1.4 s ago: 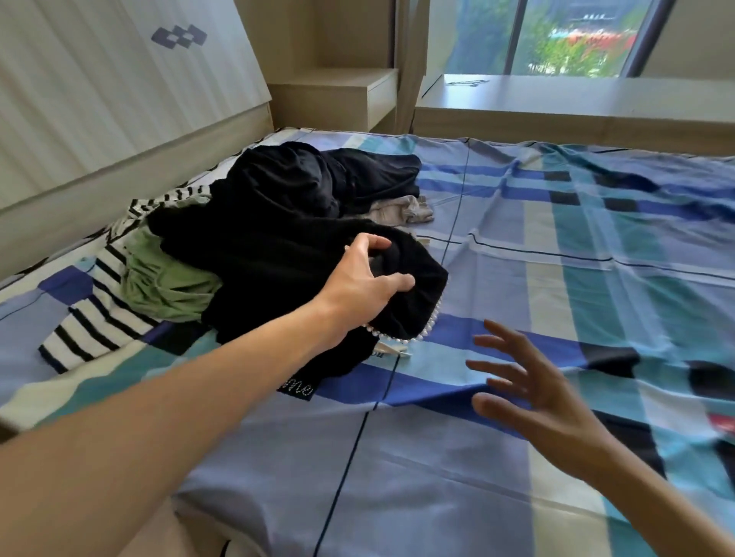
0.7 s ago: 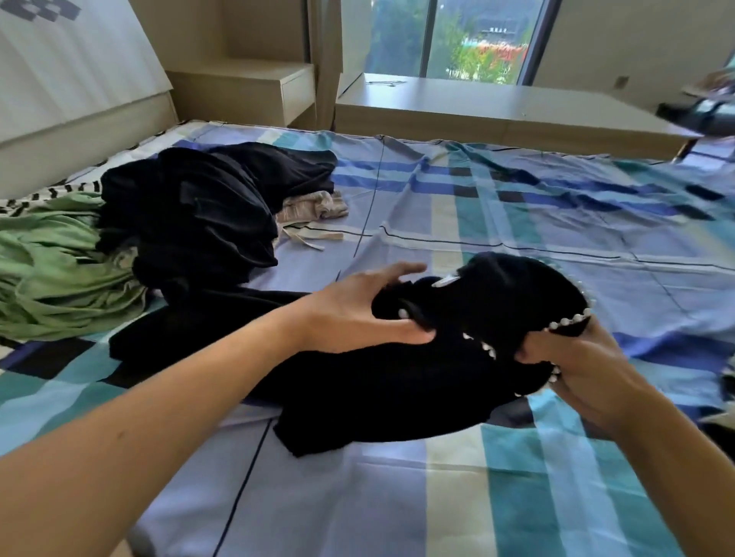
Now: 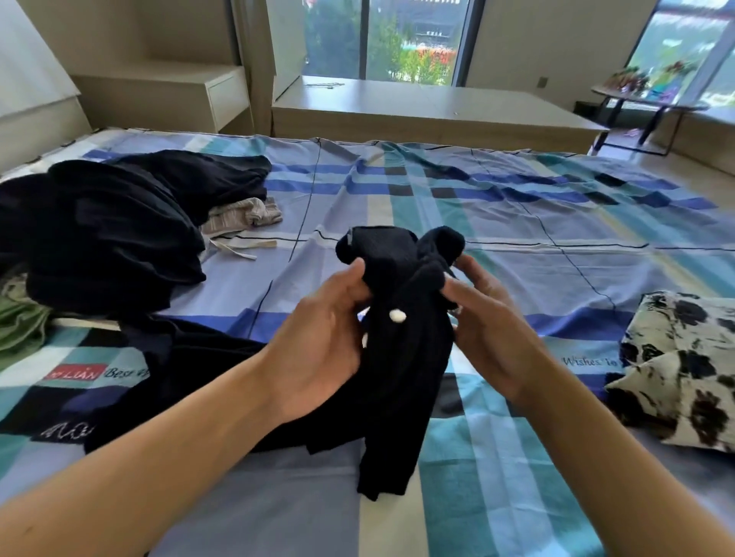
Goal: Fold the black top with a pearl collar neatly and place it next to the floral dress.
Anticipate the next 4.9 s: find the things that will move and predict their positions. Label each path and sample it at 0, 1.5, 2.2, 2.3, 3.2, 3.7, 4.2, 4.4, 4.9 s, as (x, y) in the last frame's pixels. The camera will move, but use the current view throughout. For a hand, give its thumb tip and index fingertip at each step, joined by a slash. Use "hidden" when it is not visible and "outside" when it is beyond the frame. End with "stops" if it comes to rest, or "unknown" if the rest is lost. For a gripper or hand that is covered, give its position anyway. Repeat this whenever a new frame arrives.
black top with pearl collar: (367, 385) (330, 379) (358, 392) (352, 391) (327, 408) (352, 328) (397, 69) (400, 59) hidden
left hand: (375, 268)/(416, 282) (318, 253)/(306, 229) (361, 398)/(370, 384) (342, 324)/(351, 311) (335, 322)/(348, 375) (283, 176)/(299, 181) outside outside unknown
right hand: (427, 283)/(424, 251) (470, 285)/(468, 276) (471, 293)/(459, 308) (474, 281)/(459, 292) (432, 375)/(437, 369) (515, 226)/(510, 218) outside outside unknown

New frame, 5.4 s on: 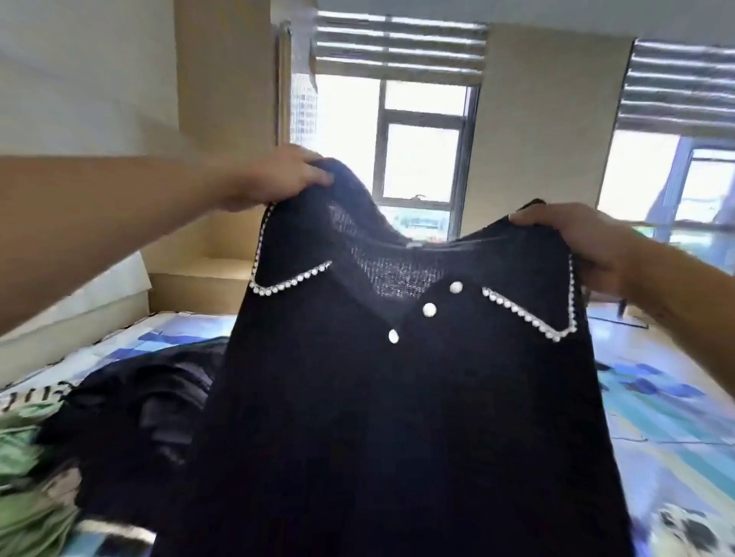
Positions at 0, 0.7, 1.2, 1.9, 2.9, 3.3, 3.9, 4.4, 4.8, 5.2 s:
black top with pearl collar: (402, 425) outside outside outside outside outside outside outside outside outside
crumpled black garment: (138, 442) (138, 442) (138, 442) (138, 442) (138, 442) (138, 442) (127, 433) (89, 442) stops
left hand: (335, 180)/(340, 189) (313, 397)/(299, 402) (259, 461)/(242, 478) outside (237, 495)/(232, 488) (257, 452)/(243, 453) (205, 412)/(202, 408) (191, 447)/(196, 425) (248, 424)/(259, 437) (197, 422)/(203, 397)
right hand: (508, 222)/(506, 235) (450, 410)/(468, 419) (483, 526)/(491, 520) (517, 508)/(571, 482) outside (316, 544)/(335, 518) (295, 554)/(330, 512) (293, 556)/(329, 520) (253, 487)/(271, 450) (245, 480)/(263, 451)

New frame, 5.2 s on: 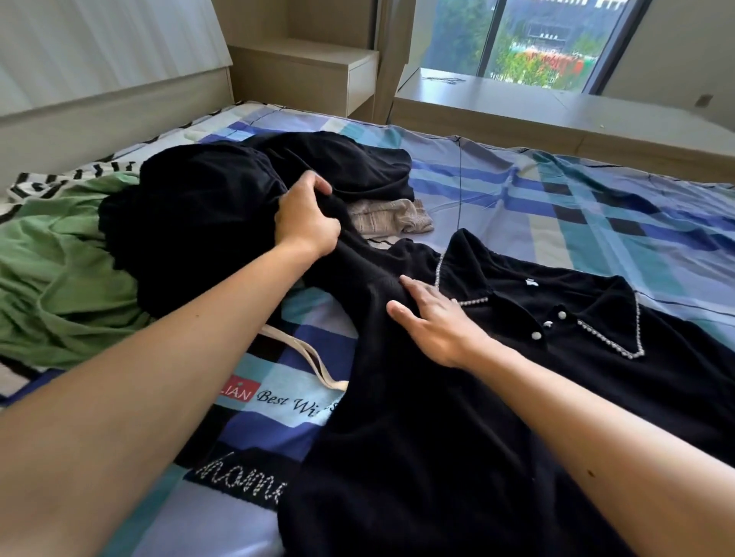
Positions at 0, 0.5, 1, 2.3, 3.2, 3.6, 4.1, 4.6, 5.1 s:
black top with pearl collar: (488, 413) (547, 470) (577, 491) (571, 545) (570, 526) (570, 526) (544, 461) (600, 477) (625, 482)
left hand: (324, 224)/(328, 193) (426, 362)/(421, 353) outside/(437, 523) outside outside outside outside outside (691, 328)/(684, 310)
right hand: (389, 304)/(403, 274) (468, 486)/(460, 405) outside outside outside outside outside outside (714, 454)/outside

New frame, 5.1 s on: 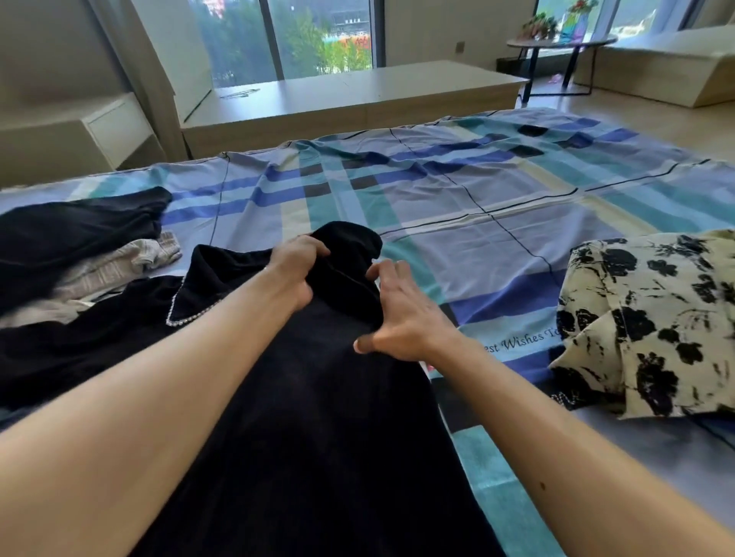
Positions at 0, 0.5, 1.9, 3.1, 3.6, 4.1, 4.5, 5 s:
black top with pearl collar: (299, 402) (298, 402) (220, 436) (187, 427) (209, 413) (222, 408) (231, 399) (246, 413)
left hand: (330, 260)/(334, 246) (293, 313)/(296, 298) (96, 360)/(81, 358) (55, 353)/(44, 347) (161, 393)/(171, 357) (167, 368)/(186, 367) (175, 374)/(192, 362) (175, 384)/(188, 334)
right hand: (353, 346)/(367, 278) (413, 338)/(407, 327) (297, 414)/(289, 375) (119, 350)/(137, 335) (141, 306)/(179, 306) (162, 308)/(175, 262) (161, 257)/(180, 261) (256, 255)/(265, 234)

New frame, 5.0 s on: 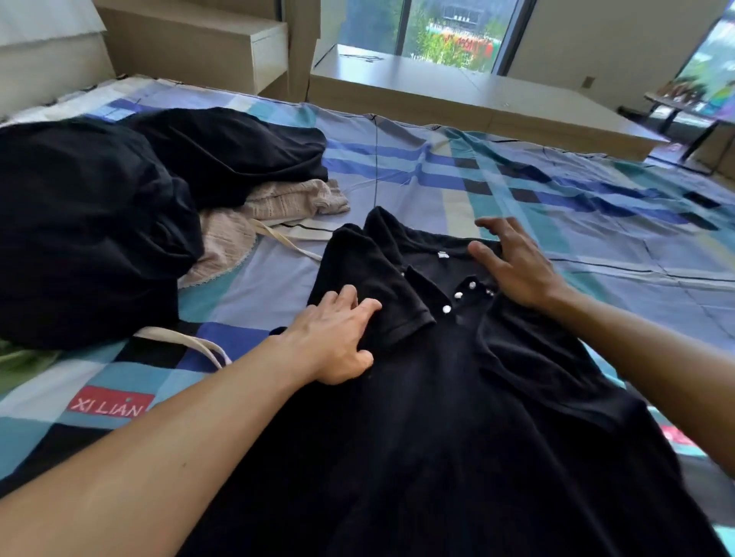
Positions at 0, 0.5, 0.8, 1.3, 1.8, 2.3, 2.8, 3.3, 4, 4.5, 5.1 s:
black top with pearl collar: (436, 408) (435, 401) (427, 393) (437, 331) (471, 425) (482, 425) (470, 419) (441, 418) (447, 394) (468, 406) (440, 400)
left hand: (368, 349)/(380, 300) (384, 283)/(383, 268) (375, 273)/(362, 245) (393, 166)/(379, 141) (319, 388)/(330, 362) (319, 427)/(354, 421) (333, 374)/(345, 376) (347, 268)/(325, 268) (336, 315)/(261, 287) (412, 483)/(383, 376) outside/(667, 503)
right hand: (471, 243)/(476, 223) (496, 308)/(523, 245) (497, 301)/(511, 238) (532, 183)/(528, 156) (582, 411)/(586, 354) (599, 489)/(615, 475) (599, 392)/(604, 381) (573, 308)/(576, 333) (571, 354)/(607, 320) (585, 467)/(592, 357) (592, 373)/(593, 336)

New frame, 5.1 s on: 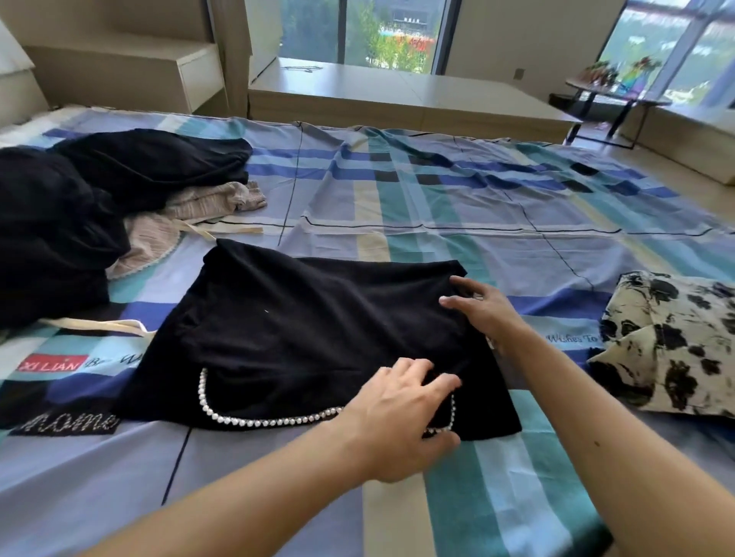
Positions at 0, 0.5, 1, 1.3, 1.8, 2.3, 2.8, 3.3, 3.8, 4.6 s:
black top with pearl collar: (327, 339) (321, 342) (291, 337) (236, 333) (246, 335) (245, 328) (389, 384) (374, 378) (444, 350) outside
left hand: (458, 430)/(457, 371) (504, 413)/(470, 392) (354, 245)/(338, 301) (176, 300)/(172, 339) (233, 353)/(224, 315) (228, 334)/(188, 315) (298, 317)/(269, 296) (308, 322)/(298, 336) (393, 298)/(426, 243) outside/(691, 266)
right hand: (436, 302)/(443, 277) (446, 288)/(440, 275) (344, 192)/(341, 189) (185, 228)/(200, 204) (275, 326)/(288, 288) (265, 371)/(266, 317) (461, 360)/(465, 308) (446, 381)/(452, 341) (519, 344)/(580, 250) outside

